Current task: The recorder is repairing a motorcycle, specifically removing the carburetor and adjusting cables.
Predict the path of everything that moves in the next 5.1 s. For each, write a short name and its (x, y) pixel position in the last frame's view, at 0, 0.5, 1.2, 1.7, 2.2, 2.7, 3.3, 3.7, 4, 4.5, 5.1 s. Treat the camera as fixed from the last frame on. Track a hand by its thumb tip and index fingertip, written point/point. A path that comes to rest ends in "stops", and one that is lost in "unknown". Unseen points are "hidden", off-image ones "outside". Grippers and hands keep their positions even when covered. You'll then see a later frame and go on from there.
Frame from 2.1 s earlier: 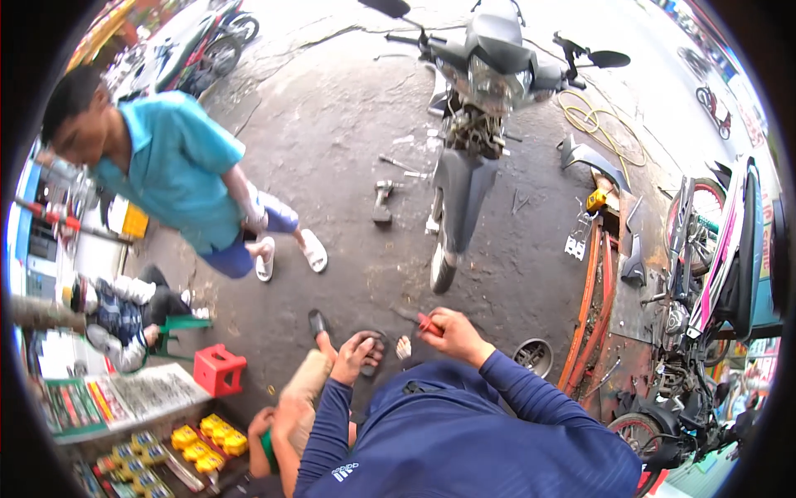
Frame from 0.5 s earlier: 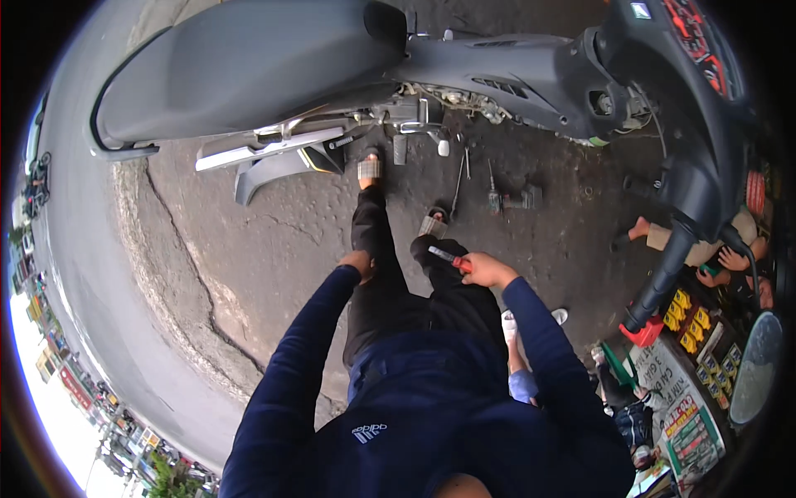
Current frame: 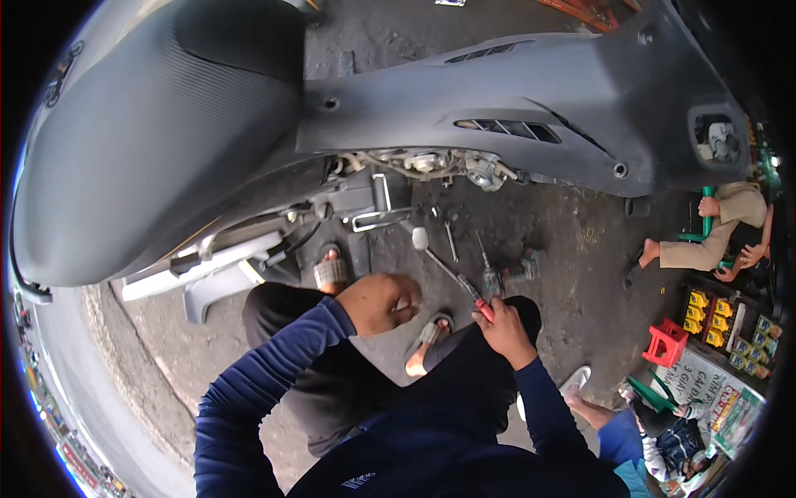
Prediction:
red-handled pliers: (480, 303) (528, 252) (524, 238) (519, 225) (530, 234) (528, 232) (523, 223) (529, 226) (535, 232) (543, 248) (513, 325)
silver carburetor: hidden (517, 186) (517, 186) (517, 186) (498, 159) (508, 174) (459, 140) (467, 147) (492, 164) (463, 180) (488, 202)
throttle cable with metal cap: hidden hidden hidden hidden hidden hidden hidden hidden hidden (463, 136) (484, 149)
left hand: (411, 319)/(410, 309) (475, 190)/(472, 152) (463, 196)/(442, 171) (501, 202)/(467, 159) (458, 176)/(462, 165) (478, 196)/(446, 175) (433, 169)/(417, 148) (420, 183)/(413, 160) (419, 202)/(419, 173) (428, 183)/(445, 152) (471, 207)/(468, 153)
right hand: (478, 314)/(489, 310) (521, 257)/(497, 224) (511, 234)/(483, 198) (510, 222)/(480, 185) (523, 229)/(484, 194) (521, 228)/(484, 199) (515, 215)/(488, 197) (509, 226)/(493, 207) (513, 235)/(504, 225) (539, 260)/(516, 249) (477, 256)/(476, 233)

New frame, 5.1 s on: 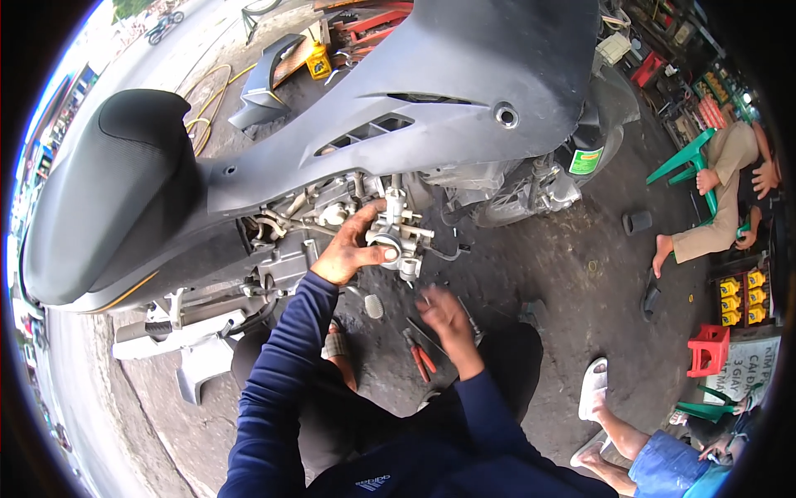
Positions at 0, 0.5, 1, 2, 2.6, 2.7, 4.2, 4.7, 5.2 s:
silver carburetor: (397, 239) (416, 244) (418, 241) (412, 243) (416, 247) (417, 247) (410, 252) (413, 309) (459, 286)
throttle cable with metal cap: (396, 189) (401, 191) (405, 190) (407, 189) (408, 190) (413, 190) (408, 184) (382, 182) (373, 177)
left hand: (390, 253)/(386, 201) (399, 216)/(399, 190) (408, 196)/(409, 177) (426, 196)/(408, 191) (417, 205)/(411, 192) (417, 204)/(413, 192) (424, 196)/(415, 186) (390, 183)/(397, 183) (383, 200)/(370, 168)
right hand: (434, 315)/(434, 292) (447, 247)/(423, 229) (400, 258)/(420, 234) (397, 260)/(422, 234) (398, 260)/(427, 238) (399, 260)/(428, 239) (398, 267)/(416, 248) (409, 326)/(418, 310) (451, 294)/(467, 287)

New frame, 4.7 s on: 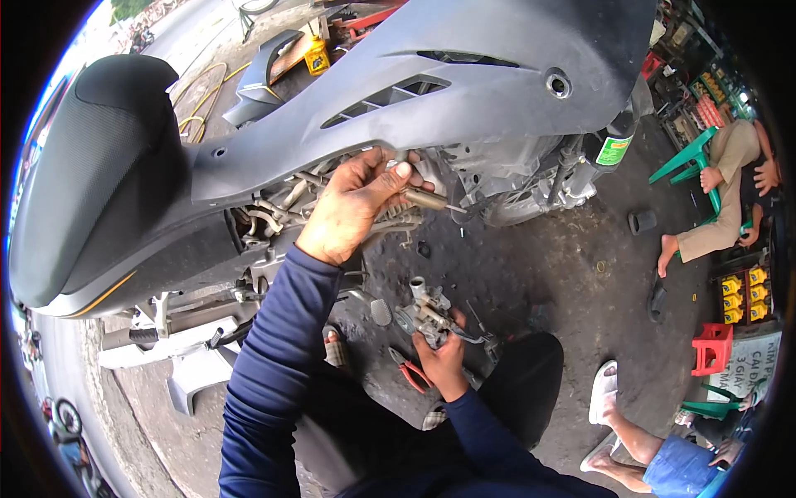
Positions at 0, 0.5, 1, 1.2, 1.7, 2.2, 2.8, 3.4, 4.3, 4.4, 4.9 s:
silver carburetor: (428, 315) (467, 289) (450, 293) (447, 300) (454, 285) stops
cylindrical throttle slide with needle: (428, 200) (415, 201) (415, 204) (418, 199) (426, 199) (445, 202) (503, 208) (494, 211) (503, 200) (502, 203) (497, 198)
small coil spring: hidden (384, 178) (382, 182) (386, 181) (400, 187) (415, 195) hidden hidden hidden hidden hidden
throttle cable with metal cap: (396, 167) (380, 160) (375, 164) (377, 164) (392, 171) (403, 172) hidden hidden hidden hidden hidden
left hand: (405, 167)/(412, 169) (396, 188)/(379, 154) (402, 194)/(377, 157) (402, 192)/(380, 155) (400, 184)/(398, 175) (407, 184)/(412, 177) (449, 213)/(477, 181) (481, 224)/(497, 177) (463, 210)/(490, 165) stops
right hand: (419, 333)/(429, 315) (457, 298)/(474, 290) (447, 307)/(472, 299) (446, 318)/(472, 305) (482, 329)/(497, 309) (445, 224)/(451, 182) (500, 223)/(511, 193) (482, 219)/(489, 200) (496, 214)/(505, 189) (495, 214)/(502, 191) (489, 208)/(497, 185)

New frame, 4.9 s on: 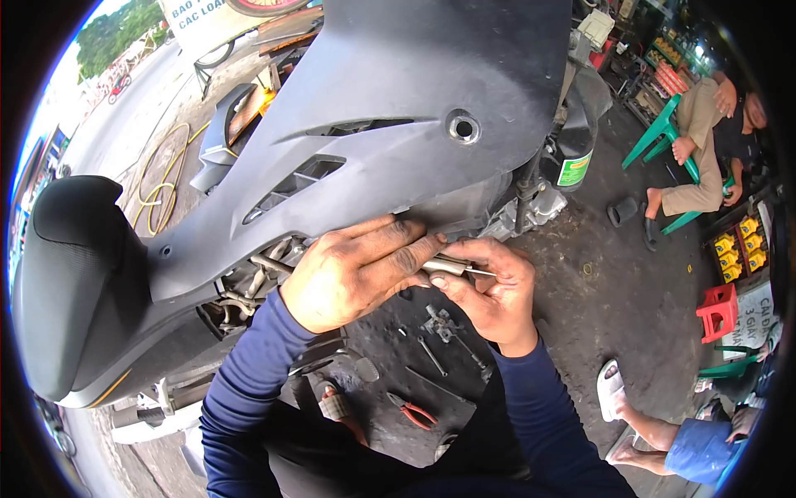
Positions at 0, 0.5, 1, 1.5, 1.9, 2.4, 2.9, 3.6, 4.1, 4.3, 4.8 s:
cylindrical throttle slide with needle: (448, 265) (427, 256) (442, 251) (445, 248) (446, 258) (442, 270) (436, 281) (483, 327) (512, 330) stops
small coil spring: hidden hidden hidden hidden hidden (415, 290) (411, 303) (437, 388) hidden hidden hidden
left hand: (415, 285)/(437, 233) (396, 278)/(450, 255) (405, 269)/(438, 235) (416, 276)/(429, 239) (408, 284)/(415, 253) (399, 277)/(399, 262) (407, 299)/(403, 266) (450, 389)/(429, 385) (414, 360)/(409, 355) (412, 361)/(404, 354) (432, 334)/(427, 319)
right hand: (442, 276)/(446, 249) (426, 274)/(428, 252) (424, 269)/(425, 245) (432, 262)/(433, 246) (444, 269)/(440, 249) (461, 263)/(454, 266) (461, 264)/(457, 285) (489, 336)/(485, 324) (513, 339)/(511, 330) (517, 343)/(512, 335) (518, 341)/(519, 328)

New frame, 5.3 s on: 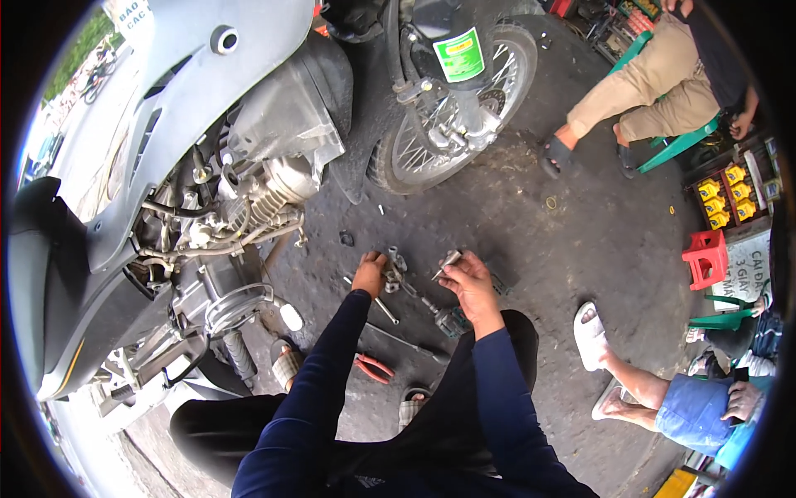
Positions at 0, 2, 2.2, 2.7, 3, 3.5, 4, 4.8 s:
silver carburetor: (393, 270) (675, 35) hidden hidden hidden hidden hidden hidden
beige rubber hose: (255, 240) (255, 240) (255, 240) (255, 240) (255, 240) (267, 183) (263, 208) (282, 211)
left hand: (385, 274)/(389, 261) (702, 56)/(698, 36) unknown
right hand: (450, 264)/(454, 256) (748, 119)/(714, 86) unknown

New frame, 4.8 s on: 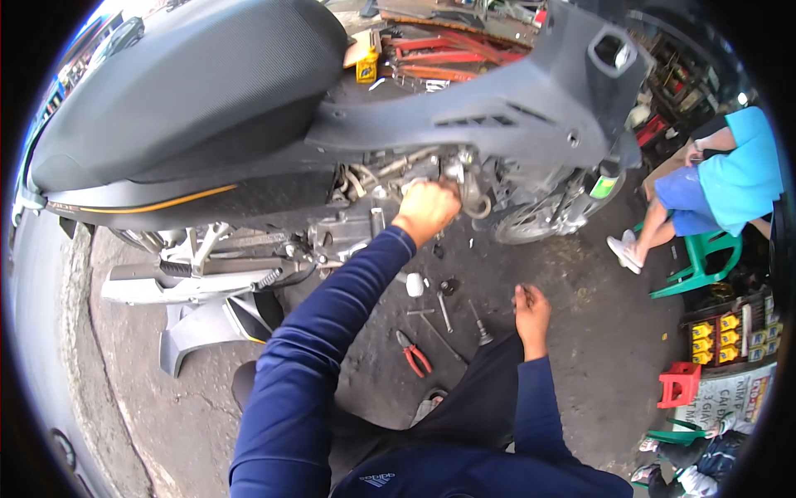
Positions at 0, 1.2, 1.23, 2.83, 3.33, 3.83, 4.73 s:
left hand: (449, 199)/(445, 194) outside outside/(422, 497) (614, 74)/(611, 74) (687, 59)/(686, 60) (655, 26)/(653, 26) (582, 15)/(581, 17)
right hand: (518, 287)/(519, 287) (633, 439)/(629, 443) (640, 422)/(637, 426) (675, 158)/(674, 161) (679, 117)/(679, 119) (651, 89)/(647, 91) (578, 28)/(579, 32)

